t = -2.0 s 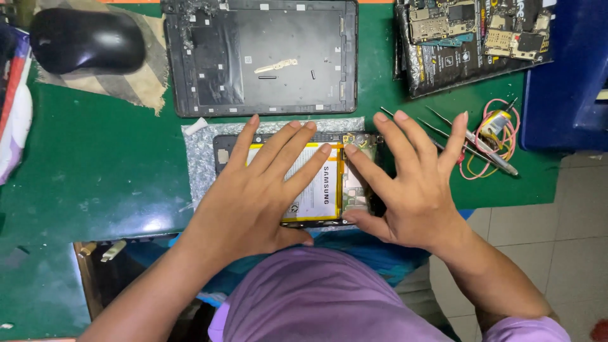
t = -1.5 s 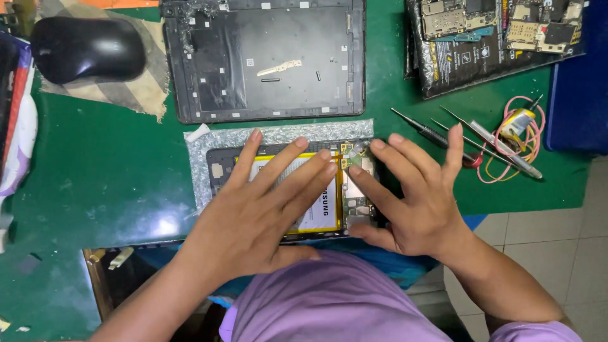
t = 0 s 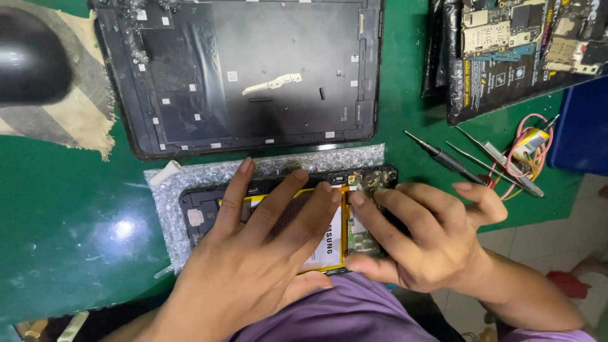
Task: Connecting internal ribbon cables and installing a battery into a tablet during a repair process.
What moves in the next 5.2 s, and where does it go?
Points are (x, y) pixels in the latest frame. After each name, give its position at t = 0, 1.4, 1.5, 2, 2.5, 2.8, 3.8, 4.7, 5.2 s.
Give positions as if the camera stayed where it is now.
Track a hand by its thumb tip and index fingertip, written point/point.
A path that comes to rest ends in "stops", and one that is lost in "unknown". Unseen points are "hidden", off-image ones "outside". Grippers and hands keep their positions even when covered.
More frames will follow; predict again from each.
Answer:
left hand: (329, 288)/(330, 197) (341, 291)/(337, 199) (343, 291)/(339, 200) (341, 290)/(336, 198) (333, 284)/(334, 200) (336, 284)/(336, 202) (340, 288)/(334, 200) (292, 268)/(260, 198) (292, 266)/(264, 176)
right hand: (348, 266)/(356, 198) (360, 281)/(370, 208) (360, 283)/(367, 208) (341, 273)/(357, 192) (336, 274)/(356, 195) (342, 274)/(359, 202) (334, 263)/(357, 194) (406, 261)/(422, 210) (374, 243)/(416, 178)

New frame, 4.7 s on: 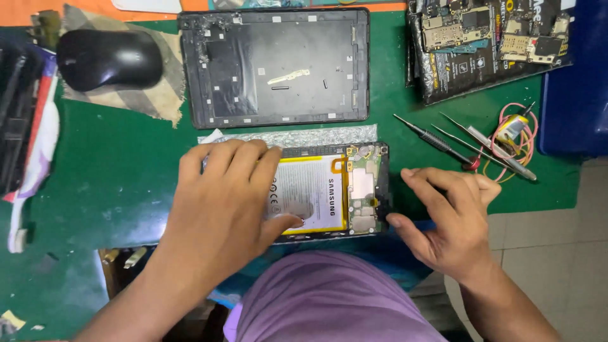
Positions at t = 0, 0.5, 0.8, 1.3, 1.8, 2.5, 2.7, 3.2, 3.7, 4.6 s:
opened tablet with Samsung battery: (296, 193) (301, 198) (307, 208) (302, 188) (312, 196) (319, 226) (321, 228) (318, 211) (321, 226) (324, 170)
left hand: (297, 221)/(273, 155) (298, 225)/(280, 150) (292, 233)/(276, 174) (307, 194)/(273, 184) (315, 209)/(283, 193) (374, 236)/(311, 250) (370, 240)/(313, 249) (364, 220)/(308, 230) (362, 227)/(318, 247) (284, 170)/(253, 181)
right hand: (391, 216)/(404, 175) (364, 202)/(393, 142) (367, 206)/(394, 130) (369, 178)/(394, 116) (371, 198)/(394, 156) (378, 227)/(407, 208) (385, 231)/(408, 211) (384, 222)/(440, 161) (385, 229)/(415, 203) (402, 242)/(401, 175)

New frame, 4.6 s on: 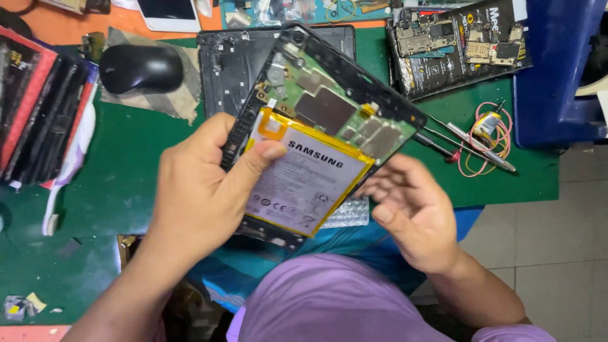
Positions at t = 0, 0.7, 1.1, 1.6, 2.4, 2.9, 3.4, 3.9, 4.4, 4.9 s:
opened tablet with Samsung battery: (312, 150) (324, 163) (334, 168) (334, 173) (323, 190) (331, 203) (337, 211) (338, 218) (339, 219) (325, 198)
left hand: (275, 145)/(251, 158) (300, 177)/(297, 162) (303, 183)/(301, 172) (310, 189)/(303, 170) (293, 207)/(306, 204) (302, 214)/(316, 212) (312, 219)/(325, 205) (314, 222)/(327, 213) (319, 224)/(328, 212) (289, 220)/(303, 211)
right hand: (381, 212)/(380, 157) (355, 206)/(358, 183) (355, 211)/(361, 188) (356, 214)/(365, 187) (371, 202)/(404, 148) (381, 197)/(404, 172) (385, 202)/(408, 181) (389, 207)/(408, 189) (392, 210)/(408, 191) (378, 217)/(422, 149)

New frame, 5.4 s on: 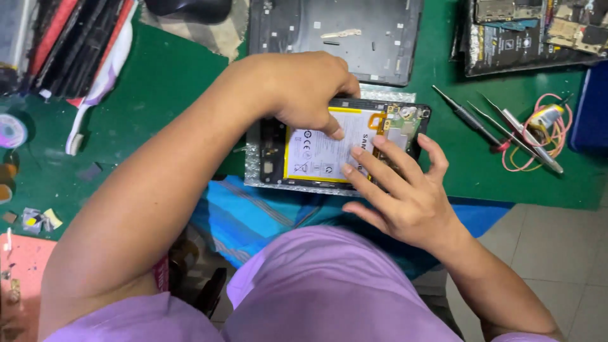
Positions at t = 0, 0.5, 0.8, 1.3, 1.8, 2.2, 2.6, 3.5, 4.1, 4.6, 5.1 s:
small silver metal bracket: (341, 34) (341, 34) (341, 34) (354, 30) (348, 33) (358, 32) (374, 32) (402, 85) (408, 83) (407, 99) (392, 119)
left hand: (337, 136)/(347, 107) (323, 148)/(317, 135) (315, 164)/(317, 149) (350, 30)/(342, 22) (341, 19)/(336, 24) outside (358, 24)/outside (391, 81)/(422, 28) (363, 150)/(361, 103) (362, 163)/(362, 109) (364, 158)/(359, 109)
right hand: (341, 203)/(347, 170) (340, 201)/(347, 163) (357, 216)/(360, 164) (401, 189)/(428, 108) (410, 187)/(436, 111) (442, 176)/(455, 112) (445, 88)/(455, 63) (430, 65)/(426, 53) (423, 72)/(428, 50) (429, 82)/(422, 83) (412, 106)/(401, 98)

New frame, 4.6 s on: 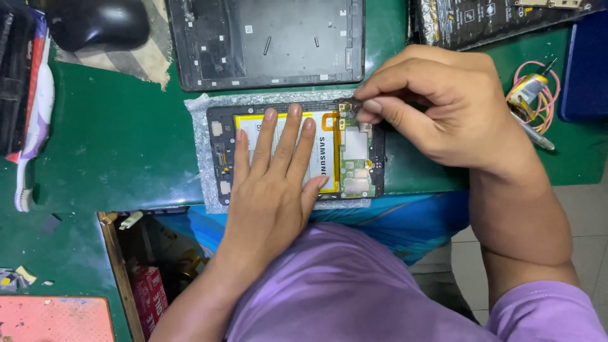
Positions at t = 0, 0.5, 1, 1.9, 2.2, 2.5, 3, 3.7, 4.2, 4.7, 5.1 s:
small silver metal bracket: (355, 106) (346, 126) (345, 125) (353, 130) (356, 132) (347, 133) (343, 131) stops
left hand: (325, 177)/(312, 123) (322, 176)/(305, 126) (322, 159)/(317, 134) (361, 111)/(348, 61) (327, 164)/(330, 146) (326, 171)/(328, 158) stops
right hand: (367, 93)/(360, 95) (360, 116)/(346, 109) (350, 123)/(356, 115) (356, 123)/(352, 86) (358, 115)/(346, 109) (351, 118)/(344, 103) (346, 120)/(347, 109) (342, 122)/(343, 110) stops

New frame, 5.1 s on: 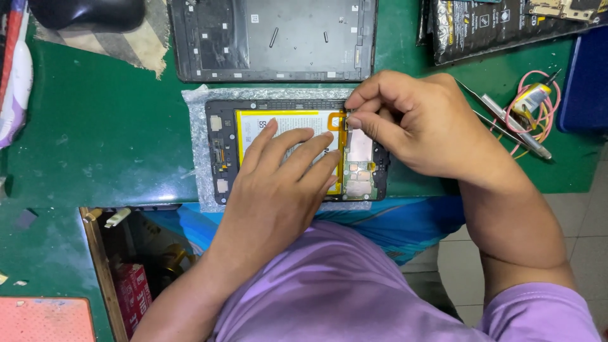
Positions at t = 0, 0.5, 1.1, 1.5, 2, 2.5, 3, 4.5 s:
black precision screwdriver with red cap: hidden hidden hidden hidden hidden (480, 122) (480, 122) (426, 116)
left hand: (328, 172)/(336, 154) (328, 175)/(336, 150) (344, 183)/(347, 139) (348, 179)/(346, 138) (361, 191)/(350, 150) (308, 69)/(303, 65) (308, 55)/(296, 66) (336, 61)/outside
right hand: (350, 118)/(352, 104) (349, 119)/(349, 109) (363, 104)/(352, 90) (370, 120)/(354, 110) (376, 125)/(356, 108) (403, 94)/(388, 84) outside (432, 130)/(442, 113)

